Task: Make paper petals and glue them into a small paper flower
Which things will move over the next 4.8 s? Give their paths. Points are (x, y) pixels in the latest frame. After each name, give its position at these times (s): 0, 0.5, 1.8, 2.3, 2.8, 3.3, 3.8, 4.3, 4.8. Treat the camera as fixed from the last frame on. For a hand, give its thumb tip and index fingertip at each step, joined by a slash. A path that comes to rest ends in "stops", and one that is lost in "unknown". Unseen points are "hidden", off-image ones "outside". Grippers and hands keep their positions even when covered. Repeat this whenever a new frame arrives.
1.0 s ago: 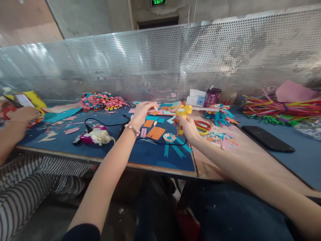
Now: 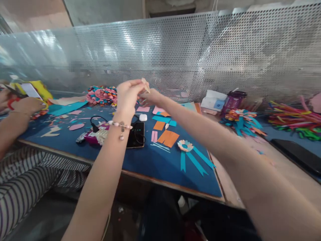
yellow hot glue gun: (136, 109) (125, 118) stops
small cream and teal paper flower: (185, 145) (185, 145) (186, 146) (186, 134) (189, 136) (190, 136) (190, 137) (190, 137) (189, 134)
cream paper petal: (146, 85) (185, 114) (196, 129) (197, 127) (197, 127) (196, 127) (196, 128) (196, 129) (198, 126)
left hand: (147, 84)/(147, 82) (186, 113)/(185, 114) (186, 143)/(182, 142) (188, 132)/(185, 129) (190, 135)/(188, 133) (192, 135)/(189, 133) (192, 135)/(189, 134) (192, 135)/(189, 134) (191, 132)/(188, 130)
right hand: (146, 92)/(148, 98) (187, 115)/(187, 117) (199, 124)/(198, 128) (201, 124)/(201, 125) (201, 123)/(203, 124) (199, 125)/(200, 125) (199, 126)/(198, 129) (198, 126)/(198, 127) (202, 120)/(197, 125)

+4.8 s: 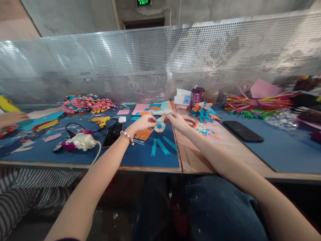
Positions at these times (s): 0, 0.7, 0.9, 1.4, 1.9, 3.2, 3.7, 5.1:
small cream and teal paper flower: (160, 127) (160, 115) (162, 116) (163, 116) (163, 116) (163, 116) (163, 117) (161, 114)
left hand: (159, 124)/(157, 124) (155, 116)/(158, 114) (157, 119)/(160, 116) (157, 119)/(161, 117) (158, 119)/(161, 117) (158, 119)/(162, 118) (159, 119)/(161, 118) (159, 116)/(159, 112)
right hand: (164, 113)/(163, 119) (163, 121)/(165, 109) (165, 119)/(165, 112) (166, 119)/(164, 115) (167, 118)/(165, 116) (166, 119)/(164, 116) (166, 120)/(164, 117) (165, 116)/(165, 116)

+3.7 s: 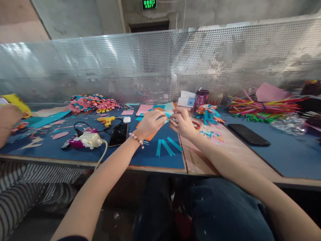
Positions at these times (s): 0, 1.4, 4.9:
left hand: (164, 120)/(167, 119) (165, 117)/(165, 113) (148, 113)/(150, 118)

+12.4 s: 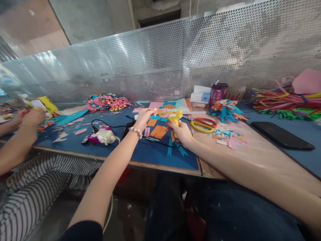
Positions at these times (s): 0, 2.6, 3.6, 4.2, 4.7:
yellow hot glue gun: (175, 116) hidden (119, 117) stops
cream paper petal: (155, 111) (129, 98) (178, 113) (184, 115) (183, 117)
left hand: (157, 111)/(156, 114) (129, 98)/(129, 97) (176, 113)/(175, 111) (179, 123)/(174, 123) (179, 121)/(176, 120)
right hand: (168, 123)/(168, 126) (126, 106)/(127, 108) (180, 111)/(180, 115) (191, 114)/(191, 114) (189, 116)/(187, 115)

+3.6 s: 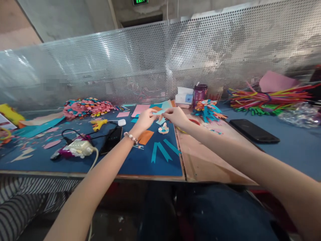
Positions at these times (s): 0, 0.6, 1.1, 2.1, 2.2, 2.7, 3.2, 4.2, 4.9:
small cream and teal paper flower: (164, 130) (161, 128) (161, 126) (161, 126) (161, 126) (161, 125) (161, 125) (162, 125) (161, 120)
cream paper petal: (161, 116) (168, 118) (166, 119) (167, 121) (167, 121) (166, 121) (167, 120) (166, 121) hidden
left hand: (159, 116)/(158, 114) (163, 126)/(158, 126) (162, 124)/(160, 123) (162, 123)/(159, 122) (162, 123)/(159, 122) (162, 123)/(159, 122) (162, 122)/(159, 122) (163, 123)/(160, 121) (161, 118)/(160, 117)
right hand: (163, 114)/(163, 118) (174, 116)/(174, 116) (173, 119)/(171, 117) (170, 120)/(171, 121) (170, 120)/(171, 121) (169, 120)/(170, 121) (172, 115)/(169, 117) (168, 120)/(168, 122) (165, 127)/(169, 111)

